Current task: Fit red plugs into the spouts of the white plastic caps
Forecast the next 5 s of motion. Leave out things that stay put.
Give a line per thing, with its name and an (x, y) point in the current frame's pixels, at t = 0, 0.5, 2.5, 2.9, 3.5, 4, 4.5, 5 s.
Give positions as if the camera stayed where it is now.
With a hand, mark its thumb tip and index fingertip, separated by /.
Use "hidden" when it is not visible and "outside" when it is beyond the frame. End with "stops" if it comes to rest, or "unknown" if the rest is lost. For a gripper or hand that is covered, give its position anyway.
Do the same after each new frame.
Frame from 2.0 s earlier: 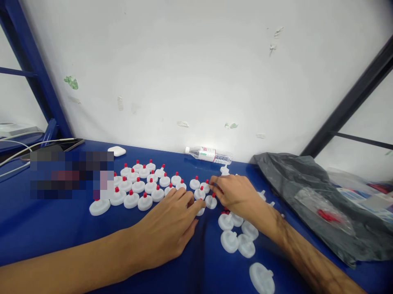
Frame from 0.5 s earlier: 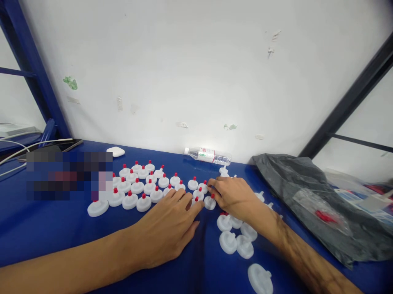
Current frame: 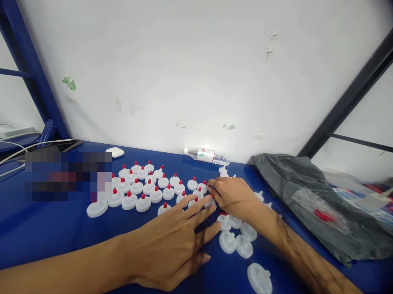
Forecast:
right hand: (212, 188)/(213, 192) (218, 191)/(212, 192) (208, 184)/(209, 188) (210, 182)/(212, 185) (222, 184)/(223, 185) (221, 182)/(223, 184) (222, 179)/(222, 191) (209, 178)/(211, 189)

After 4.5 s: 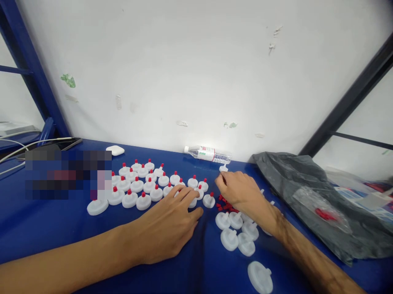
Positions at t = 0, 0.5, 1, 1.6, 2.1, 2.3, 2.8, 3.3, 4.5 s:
white plastic spout cap: (203, 185) (203, 185) (203, 186) (207, 179) (200, 177) (191, 189) stops
right hand: (223, 177)/(222, 190) (210, 176)/(211, 187) (204, 183)/(203, 189) (207, 174)/(205, 179) (207, 177)/(202, 178) (200, 188)/(194, 188) (202, 183)/(198, 182) (209, 174)/(201, 171) (205, 175)/(204, 175)

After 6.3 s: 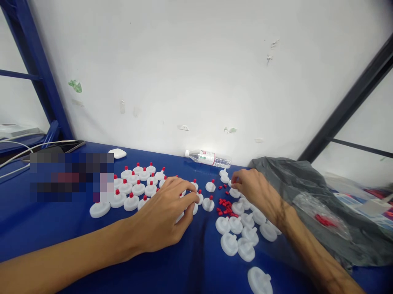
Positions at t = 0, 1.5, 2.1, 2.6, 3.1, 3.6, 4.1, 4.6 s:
white plastic spout cap: hidden (194, 188) (190, 192) (190, 196) (190, 197) (211, 177) (205, 195) (195, 218)
small red plug: hidden (210, 186) (198, 201) (197, 205) (197, 205) (198, 207) stops
left hand: (190, 204)/(199, 207) (198, 193)/(198, 182) (202, 206)/(203, 181) (197, 210)/(201, 203) (196, 210)/(203, 196) (195, 216)/(204, 198) (188, 207)/(191, 205) unknown
right hand: (234, 183)/(232, 185) (202, 189)/(202, 186) (195, 205)/(190, 207) (198, 209)/(187, 211) (196, 207)/(187, 211) (212, 172)/(214, 177) (203, 187)/(207, 194) (194, 215)/(196, 217)

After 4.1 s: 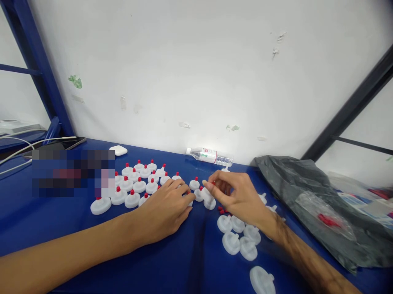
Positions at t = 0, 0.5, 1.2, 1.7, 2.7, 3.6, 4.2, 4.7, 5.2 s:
white plastic spout cap: (208, 194) (197, 216) (195, 219) stops
white plastic spout cap: (210, 203) (210, 203) (210, 203) (207, 201) (202, 211) stops
right hand: (205, 185)/(209, 192) (196, 213)/(198, 215) (214, 178)/(214, 182) (204, 187)/(209, 196) (199, 195)/(206, 207) (213, 190)/(213, 191) (213, 184)/(214, 181) (215, 181)/(216, 182) (223, 187)/(219, 184)

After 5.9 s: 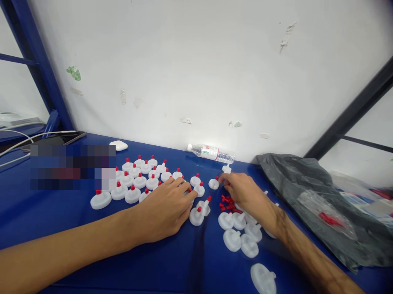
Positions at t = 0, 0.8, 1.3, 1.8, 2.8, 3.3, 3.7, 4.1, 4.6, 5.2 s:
right hand: (229, 186)/(219, 184) (224, 186)/(218, 184) (224, 186)/(218, 183) (222, 185)/(225, 186) (218, 189)/(216, 190) (218, 189)/(217, 192) (216, 187)/(218, 193) (215, 188)/(217, 192) (215, 189)/(218, 194) (213, 194)/(215, 191)

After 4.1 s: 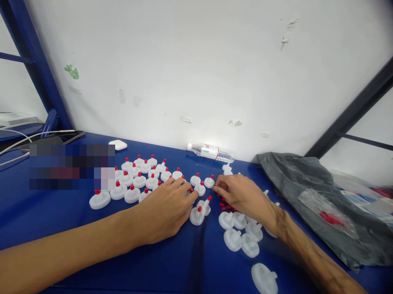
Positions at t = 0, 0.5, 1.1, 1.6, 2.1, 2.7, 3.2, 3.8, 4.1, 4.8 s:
white plastic spout cap: (226, 220) (226, 220) (226, 220) (226, 220) (226, 220) (226, 220) (226, 220) (222, 212) stops
right hand: (215, 187)/(218, 191) (215, 188)/(219, 193) (213, 193)/(216, 190) (213, 186)/(215, 189) (215, 191)/(217, 189) (214, 189)/(217, 190) (217, 208)/(215, 188) (216, 201)/(213, 196) (219, 196)/(216, 195) (218, 194)/(216, 195)

